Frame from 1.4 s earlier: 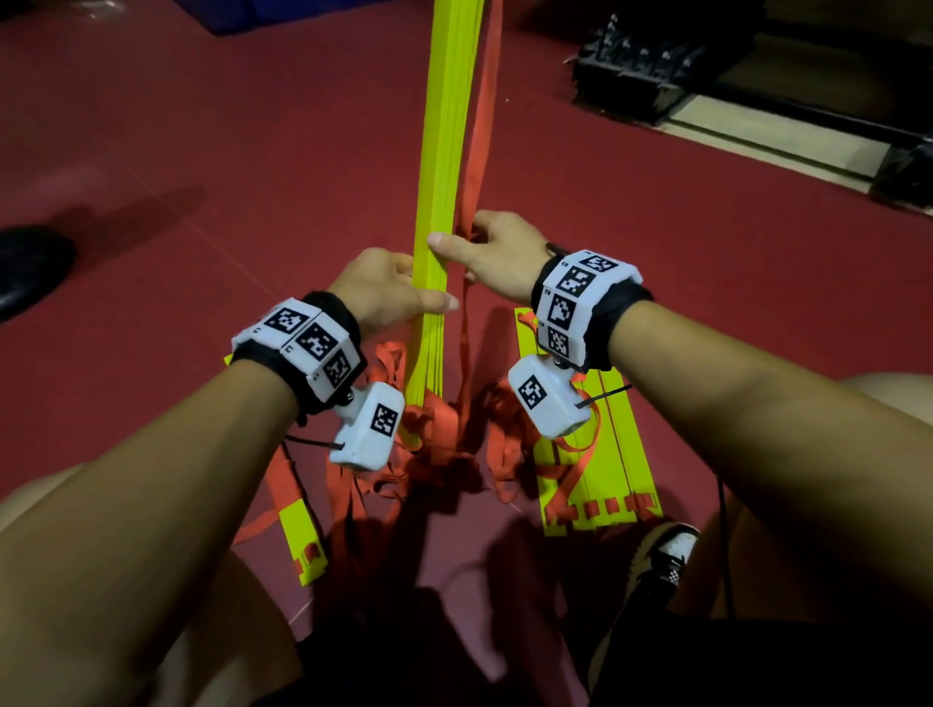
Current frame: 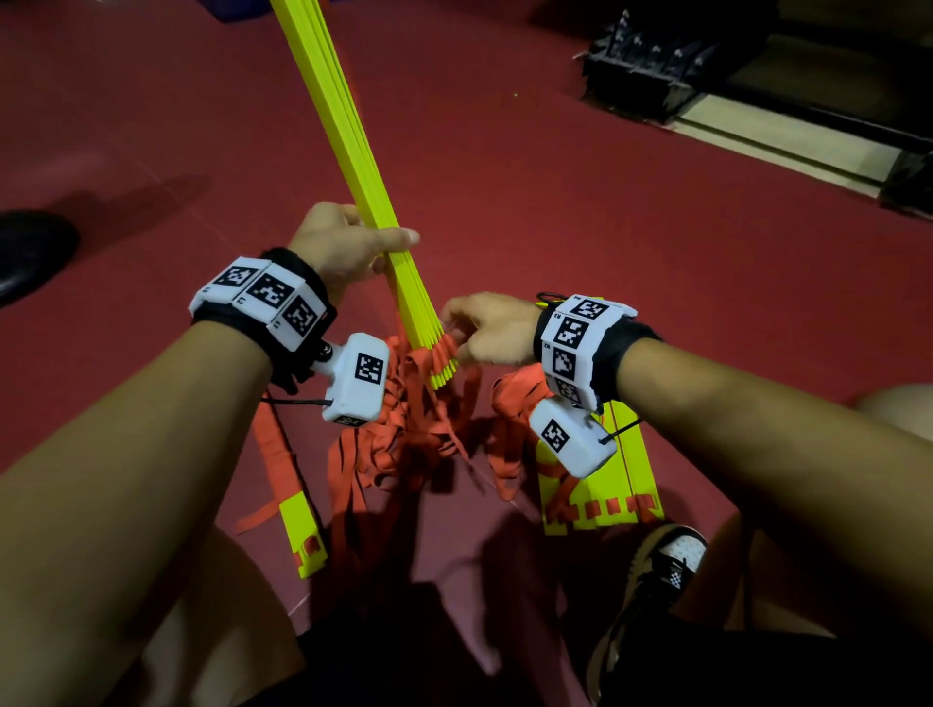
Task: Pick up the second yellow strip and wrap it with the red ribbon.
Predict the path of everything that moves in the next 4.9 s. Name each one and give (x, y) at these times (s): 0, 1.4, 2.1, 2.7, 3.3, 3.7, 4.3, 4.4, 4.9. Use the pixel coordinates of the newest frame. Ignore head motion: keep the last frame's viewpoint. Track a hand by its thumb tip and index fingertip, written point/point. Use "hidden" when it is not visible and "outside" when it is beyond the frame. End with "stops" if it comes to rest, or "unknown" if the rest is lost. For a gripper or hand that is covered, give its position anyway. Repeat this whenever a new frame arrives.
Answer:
bundle of yellow strips: (364, 182) (427, 184) (470, 232) (447, 295) (447, 333) (453, 334) (434, 334) stops
red ribbon: (437, 379) (479, 274) (515, 279) (492, 303) (494, 311) (487, 312) (464, 305) stops
left hand: (416, 236)/(381, 236) (444, 334)/(441, 300) (474, 326)/(469, 286) (459, 337)/(454, 316) (463, 364)/(458, 345) (486, 294)/(455, 249) (458, 279)/(450, 260) (465, 281)/(460, 261) (451, 273)/(430, 276)
right hand: (459, 357)/(444, 337) (450, 193)/(468, 180) (451, 177)/(468, 210) (431, 234)/(445, 238) (412, 232)/(439, 243) (405, 254)/(440, 264) (453, 219)/(469, 255) (451, 231)/(473, 271) (458, 257)/(450, 246)

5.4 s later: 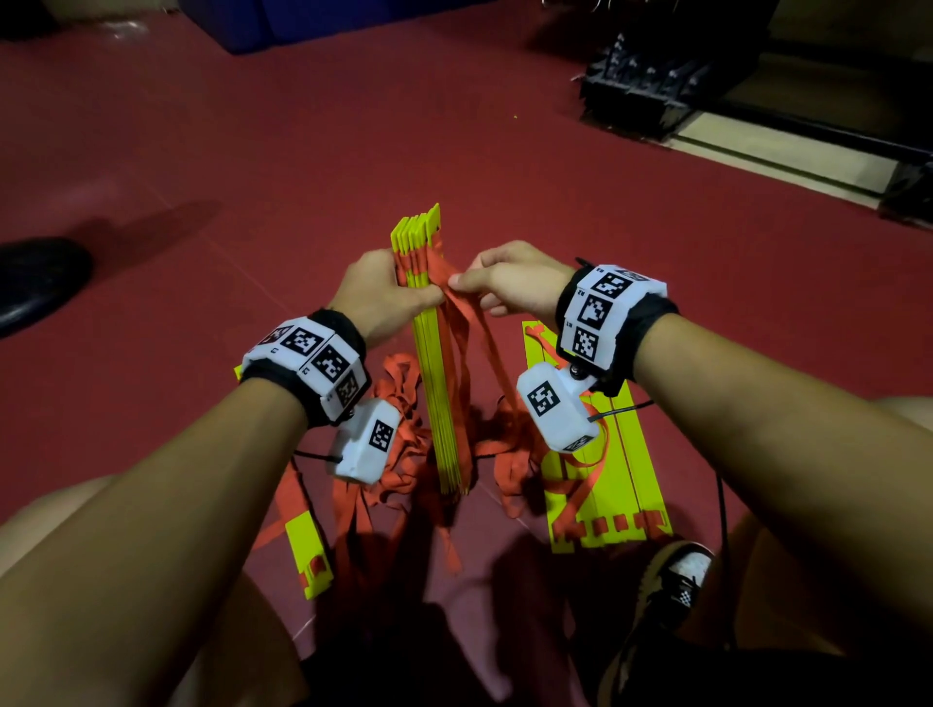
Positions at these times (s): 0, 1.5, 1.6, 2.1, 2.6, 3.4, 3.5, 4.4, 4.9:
red ribbon: (469, 313) (481, 308) (482, 308) (470, 292) (485, 310) (489, 309) stops
left hand: (445, 293)/(426, 299) (460, 290)/(436, 253) (462, 280)/(426, 254) (442, 273)/(427, 250) (441, 271)/(429, 232) (438, 271)/(429, 240) (439, 273)/(430, 243) (432, 294)/(462, 244) (414, 287)/(446, 245)
right hand: (449, 284)/(469, 283) (459, 251)/(463, 247) (458, 246)/(462, 246) (444, 242)/(470, 265) (437, 260)/(456, 260) (448, 261)/(463, 249) (453, 263)/(464, 258) (465, 263)/(465, 259) (465, 267)/(470, 265)

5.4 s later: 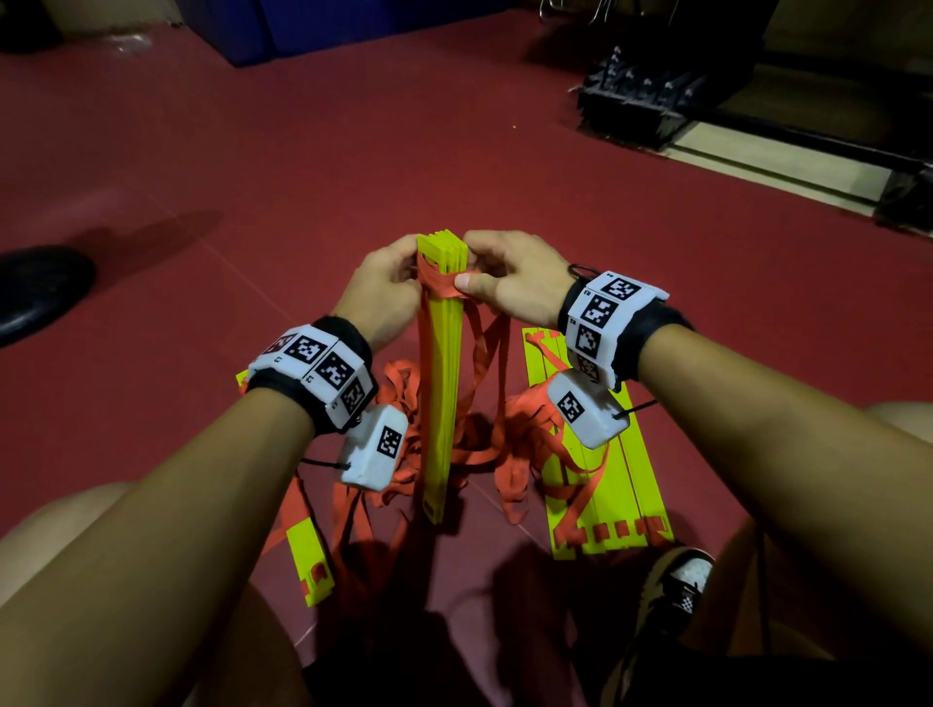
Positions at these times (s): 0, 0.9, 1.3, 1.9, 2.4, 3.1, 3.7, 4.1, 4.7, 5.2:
bundle of yellow strips: (442, 372) (435, 371) (436, 366) (437, 364) (434, 367) (454, 342) (454, 341) (458, 333) (448, 323) (445, 326)
red ribbon: (488, 332) (497, 341) (500, 335) (495, 334) (487, 340) (488, 316) (505, 316) (500, 315) (493, 307) (504, 311)
left hand: (426, 295)/(459, 254) (468, 307)/(461, 261) (444, 311)/(443, 260) (433, 310)/(448, 263) (469, 328)/(438, 247) (445, 307)/(430, 242) (431, 279)/(435, 210) (484, 310)/(436, 197) (450, 300)/(435, 207) (472, 292)/(422, 194)
right hand: (455, 284)/(470, 280) (449, 281)/(467, 279) (454, 281)/(472, 263) (454, 290)/(466, 291) (431, 291)/(470, 294) (444, 257)/(460, 254) (441, 236)/(460, 246) (433, 237)/(483, 240) (453, 245)/(446, 235) (432, 239)/(429, 233)

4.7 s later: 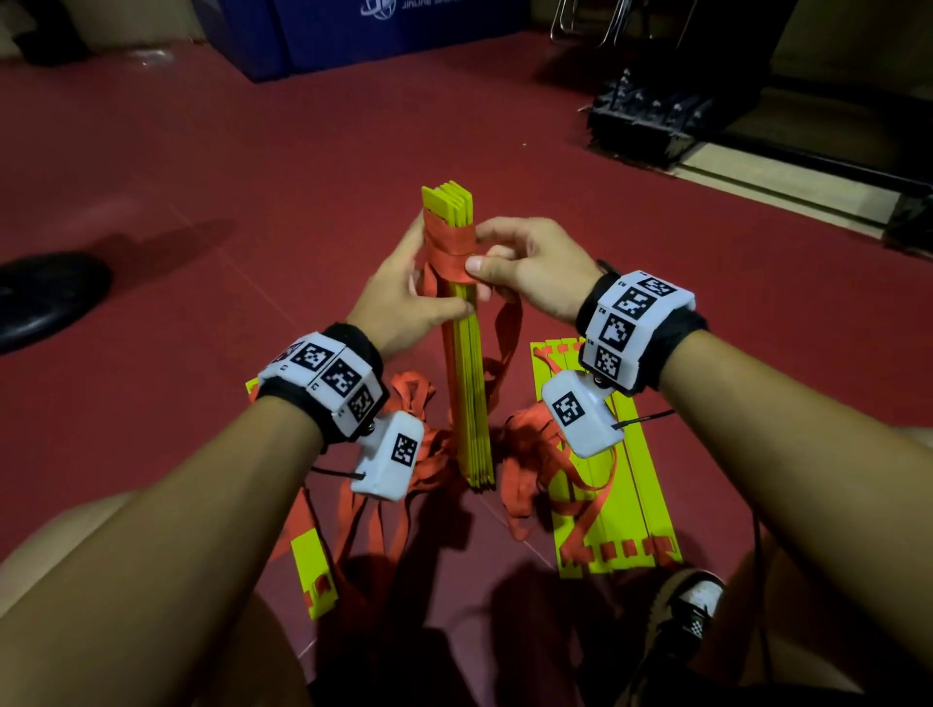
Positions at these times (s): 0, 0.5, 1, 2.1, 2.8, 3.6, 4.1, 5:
bundle of yellow strips: (462, 338) (460, 341) (457, 337) (463, 343) (461, 335) (459, 326) (441, 331) (458, 310)
left hand: (464, 316)/(452, 224) (487, 309)/(440, 211) (460, 312)/(449, 268) (486, 314)/(466, 226) (482, 310)/(464, 242) (473, 301)/(464, 218) (462, 295)/(441, 226) (469, 291)/(445, 276)
right hand: (469, 262)/(462, 252) (450, 256)/(447, 250) (463, 258)/(487, 263) (442, 252)/(493, 263) (449, 258)/(477, 262) (452, 245)/(466, 250) (437, 257)/(463, 267) (430, 242)/(478, 238)

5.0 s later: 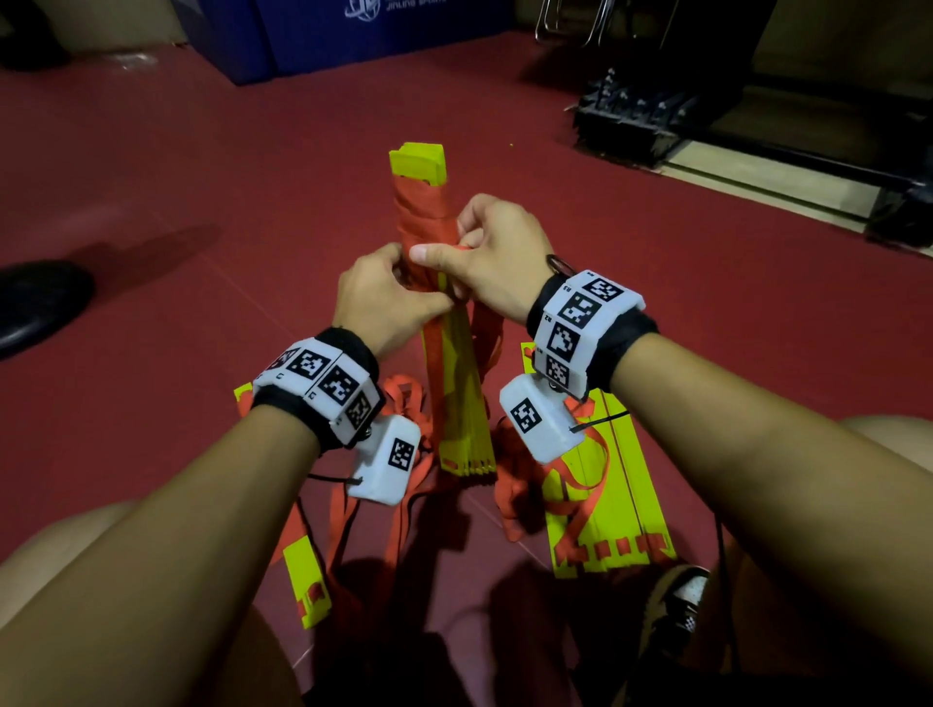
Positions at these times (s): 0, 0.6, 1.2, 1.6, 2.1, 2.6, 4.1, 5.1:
bundle of yellow strips: (445, 313) (436, 307) (452, 315) (441, 314) (441, 316) (434, 318) (419, 312) (415, 313)
red ribbon: (485, 332) (500, 326) (502, 318) (503, 317) (502, 337) (472, 315) stops
left hand: (455, 294)/(431, 279) (439, 304)/(441, 251) (452, 295)/(448, 242) (438, 282)/(421, 221) (468, 307)/(440, 226) (440, 299)/(435, 241) (432, 285)/(439, 244) (426, 287)/(437, 246)
right hand: (414, 245)/(462, 240) (431, 246)/(449, 247) (441, 237)/(463, 252) (440, 235)/(454, 241) (416, 266)/(473, 267) (436, 258)/(450, 254) (469, 279)/(461, 258) (433, 271)/(453, 240)

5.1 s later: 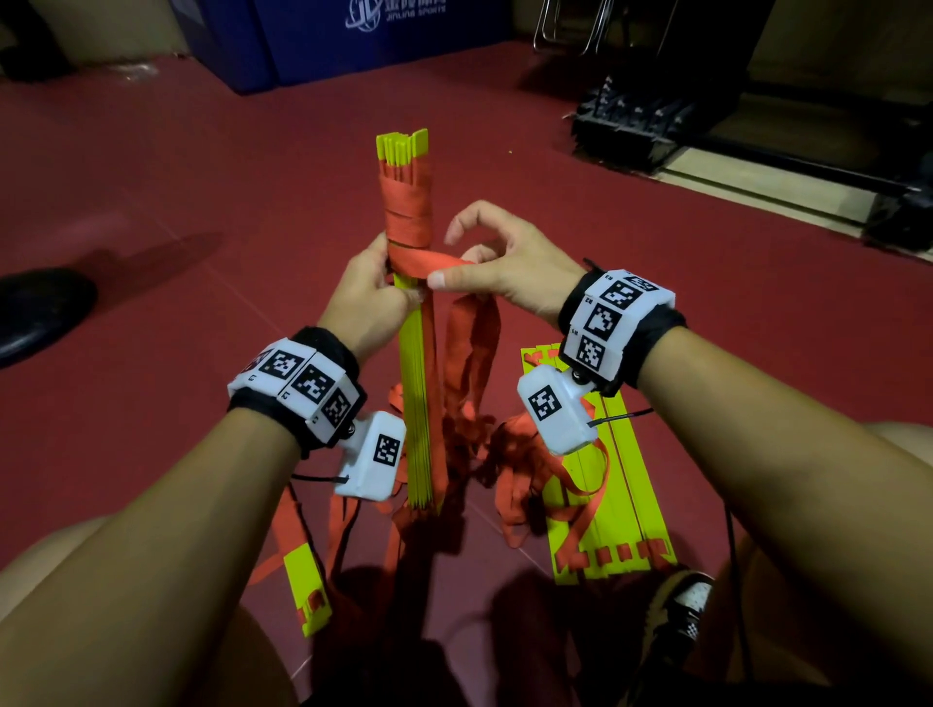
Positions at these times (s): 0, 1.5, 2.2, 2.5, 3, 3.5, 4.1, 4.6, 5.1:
bundle of yellow strips: (414, 321) (432, 312) (433, 321) (434, 323) (441, 322) (431, 315) (434, 307) stops
red ribbon: (471, 318) (497, 321) (484, 344) (488, 342) (488, 334) (486, 332) (501, 334) stops
left hand: (425, 295)/(436, 255) (432, 296)/(414, 194) (471, 317)/(397, 204) (452, 315)/(404, 203) (463, 322)/(427, 228) (447, 313)/(428, 224) (439, 305)/(423, 230) (423, 296)/(422, 218) (474, 313)/(418, 205)
right hand: (432, 280)/(451, 249) (438, 255)/(454, 260) (424, 273)/(466, 280) (426, 270)/(458, 274) (438, 271)/(456, 275) (442, 270)/(453, 261) (443, 259)/(458, 271) (459, 261)/(462, 268) (436, 269)/(455, 273)

